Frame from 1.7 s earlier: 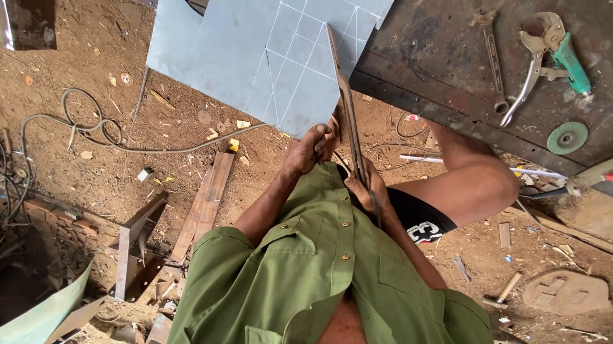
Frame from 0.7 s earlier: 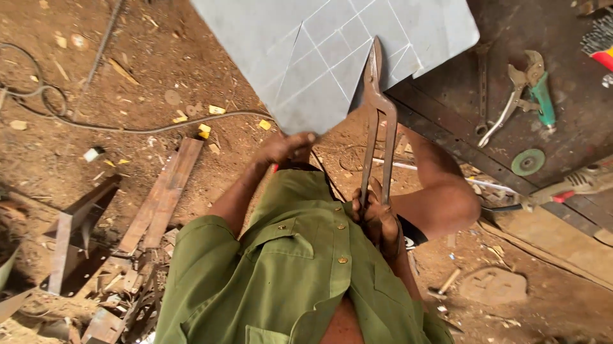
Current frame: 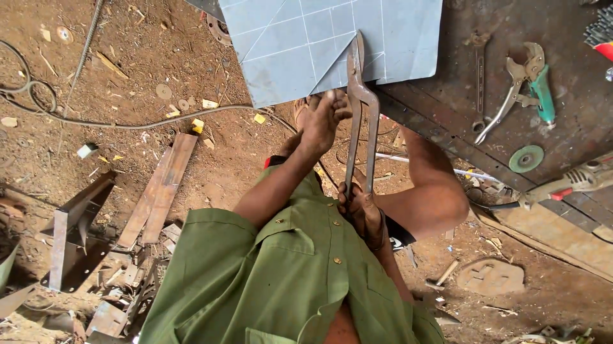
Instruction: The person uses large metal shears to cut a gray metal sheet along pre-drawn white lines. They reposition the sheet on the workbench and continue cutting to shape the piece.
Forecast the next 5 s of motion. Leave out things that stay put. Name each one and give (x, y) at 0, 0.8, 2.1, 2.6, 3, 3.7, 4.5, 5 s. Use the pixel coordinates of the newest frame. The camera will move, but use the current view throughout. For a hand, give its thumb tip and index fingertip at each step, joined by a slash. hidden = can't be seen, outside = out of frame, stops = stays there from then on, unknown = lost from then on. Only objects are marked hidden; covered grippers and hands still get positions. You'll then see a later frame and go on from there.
large metal shears: (363, 117) (350, 120) (347, 122) (344, 122) (342, 127) (339, 122) (340, 118) (334, 121)
gray metal sheet with white lines: (330, 43) (314, 46) (311, 53) (307, 56) (305, 56) (309, 41) (306, 45) (303, 47)
left hand: (332, 92)/(332, 93) (303, 88)/(308, 90) (302, 63)/(317, 62) (300, 65)/(315, 64) (300, 66)/(314, 65) (297, 64)/(311, 61) (287, 64)/(299, 62) (288, 65)/(300, 62)
right hand: (372, 192)/(352, 170) (354, 195)/(344, 173) (361, 204)/(348, 179) (351, 201)/(345, 176) (353, 203)/(335, 182) (367, 199)/(342, 173) (364, 199)/(347, 172) (352, 199)/(332, 179)

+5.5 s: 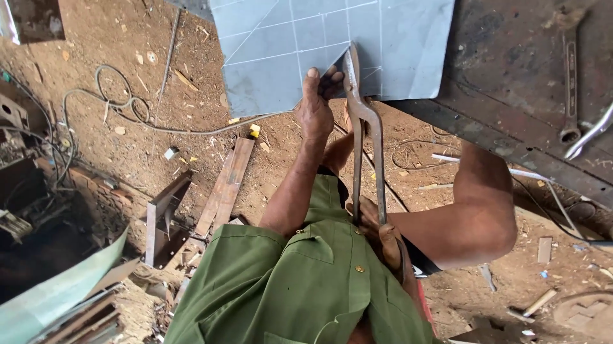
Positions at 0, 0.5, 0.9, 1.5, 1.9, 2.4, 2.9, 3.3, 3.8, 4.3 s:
large metal shears: (368, 132) (364, 131) (369, 126) (369, 131) (369, 127) (371, 125) (371, 130) (378, 130) (380, 126) (378, 123)
gray metal sheet with white lines: (328, 50) (330, 52) (328, 53) (333, 50) (336, 41) (346, 38) (332, 49) (328, 50) (338, 35) (333, 28)
left hand: (310, 76)/(332, 68) (309, 76)/(332, 66) (307, 77)/(330, 68) (309, 74)/(333, 66) (311, 77)/(338, 66) (325, 75)/(350, 62) (315, 76)/(339, 67) (317, 78)/(328, 71) (343, 113)/(347, 104) (312, 73)/(344, 32)
right hand: (392, 222)/(370, 204) (395, 219)/(380, 203) (395, 215)/(371, 192) (391, 219)/(372, 201) (389, 217)/(371, 197) (365, 207)/(350, 189) (382, 217)/(365, 199) (389, 202)/(378, 189) (383, 219)/(368, 188) (386, 211)/(363, 193)

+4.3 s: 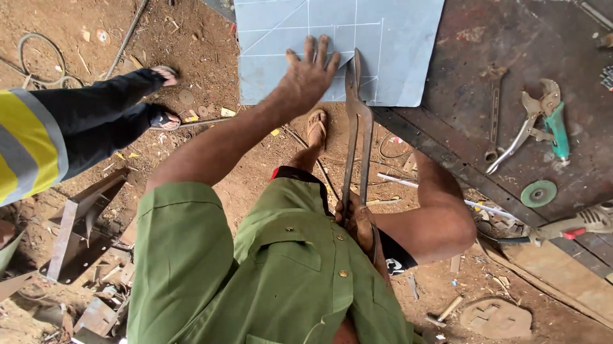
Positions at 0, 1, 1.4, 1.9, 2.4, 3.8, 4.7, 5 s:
large metal shears: (360, 132) (360, 118) (361, 120) (361, 120) (358, 117) (349, 108) stops
gray metal sheet with white lines: (335, 48) (338, 36) (337, 38) (334, 44) (325, 41) (323, 30) stops
left hand: (307, 82)/(339, 53) (319, 80)/(332, 57) (316, 80)/(333, 57) (309, 78)/(329, 58) (308, 79)/(326, 55) (303, 78)/(315, 69) (299, 83)/(330, 50) (309, 72)/(332, 36)
right hand: (363, 206)/(340, 192) (368, 195)/(347, 171) (368, 199)/(350, 174) (362, 199)/(353, 174) (363, 194)/(358, 171) (343, 179)/(346, 158) (336, 178)/(340, 167) (342, 181)/(345, 164)

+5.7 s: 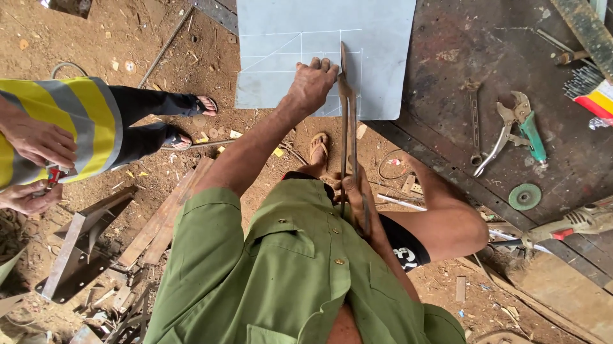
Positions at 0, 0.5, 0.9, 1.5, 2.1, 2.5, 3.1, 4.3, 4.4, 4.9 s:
large metal shears: (349, 119) (353, 117) (346, 117) (345, 117) (360, 119) (377, 119) (366, 120) (357, 131) stops
gray metal sheet with white lines: (324, 55) (324, 56) (319, 57) (315, 63) (338, 70) (355, 74) (340, 74) (325, 69) (330, 68) (336, 68)
left hand: (316, 87)/(333, 71) (318, 91)/(334, 75) (319, 93)/(330, 78) (307, 96)/(326, 82) (328, 97)/(344, 84) (341, 129)/(343, 121) (335, 86)/(340, 92) (286, 37)/(282, 47) (290, 34)/(284, 47) (300, 38)/(291, 44)
right hand: (345, 175)/(345, 162) (352, 177)/(354, 152) (342, 175)/(348, 157) (343, 176)/(350, 152) (356, 188)/(355, 165) (374, 183)/(364, 163) (362, 192)/(356, 172) (369, 199)/(354, 179) stops

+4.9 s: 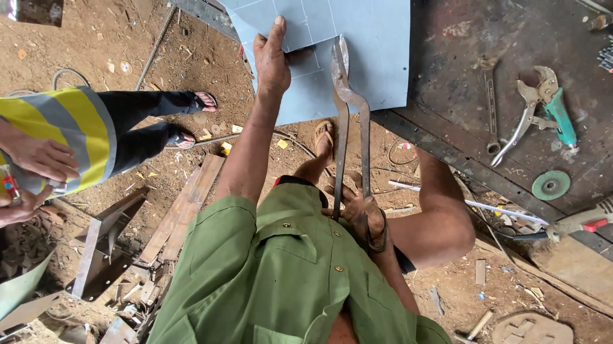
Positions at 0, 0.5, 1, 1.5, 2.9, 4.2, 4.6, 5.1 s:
large metal shears: (353, 122) (352, 124) (358, 121) (357, 114) (331, 120) (329, 119) (329, 117) (324, 113)
gray metal sheet with white lines: (324, 53) (329, 53) (329, 45) (332, 37) (298, 54) (289, 40) (291, 42) (294, 46)
left hand: (279, 22)/(273, 29) (284, 21)/(278, 36) (288, 25)/(275, 21) (290, 15)/(286, 31) (278, 58)/(270, 63) (263, 31)/(260, 36) (258, 28)/(255, 33) (278, 26)/(272, 28)
right hand: (369, 197)/(352, 173) (369, 202)/(351, 176) (376, 198)/(359, 175) (403, 201)/(385, 179) (353, 188)/(331, 170) (347, 187)/(334, 184) (341, 191)/(336, 191) (332, 189)/(326, 168)

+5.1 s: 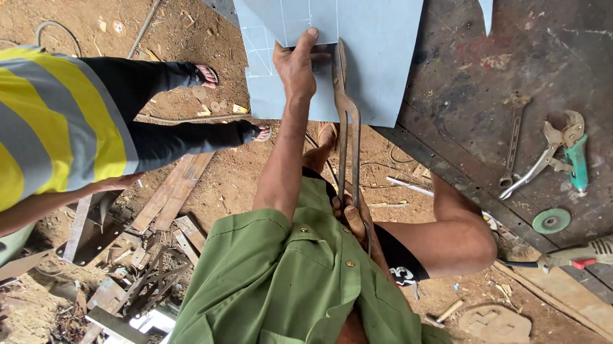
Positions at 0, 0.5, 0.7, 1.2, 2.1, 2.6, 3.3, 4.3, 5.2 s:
large metal shears: (348, 126) (349, 127) (348, 133) (338, 132) (350, 134) (342, 134) (342, 140) (343, 138) (346, 132)
gray metal sheet with white lines: (328, 55) (331, 58) (322, 60) (312, 67) (319, 69) (314, 73) (306, 67) (322, 57) (328, 56)
left hand: (312, 31)/(303, 30) (313, 35)/(307, 32) (306, 37)/(299, 31) (297, 45)/(299, 51) (311, 55)/(316, 65) (301, 55)/(305, 69) (300, 58)/(304, 73) (313, 58)/(316, 69) (322, 63)/(323, 67)
right hand: (349, 207)/(341, 180) (350, 216)/(350, 183) (362, 218)/(341, 185) (348, 215)/(338, 181) (371, 216)/(349, 181) (360, 219)/(342, 186) (357, 234)/(349, 190) (337, 227)/(337, 205) (334, 228)/(342, 201)

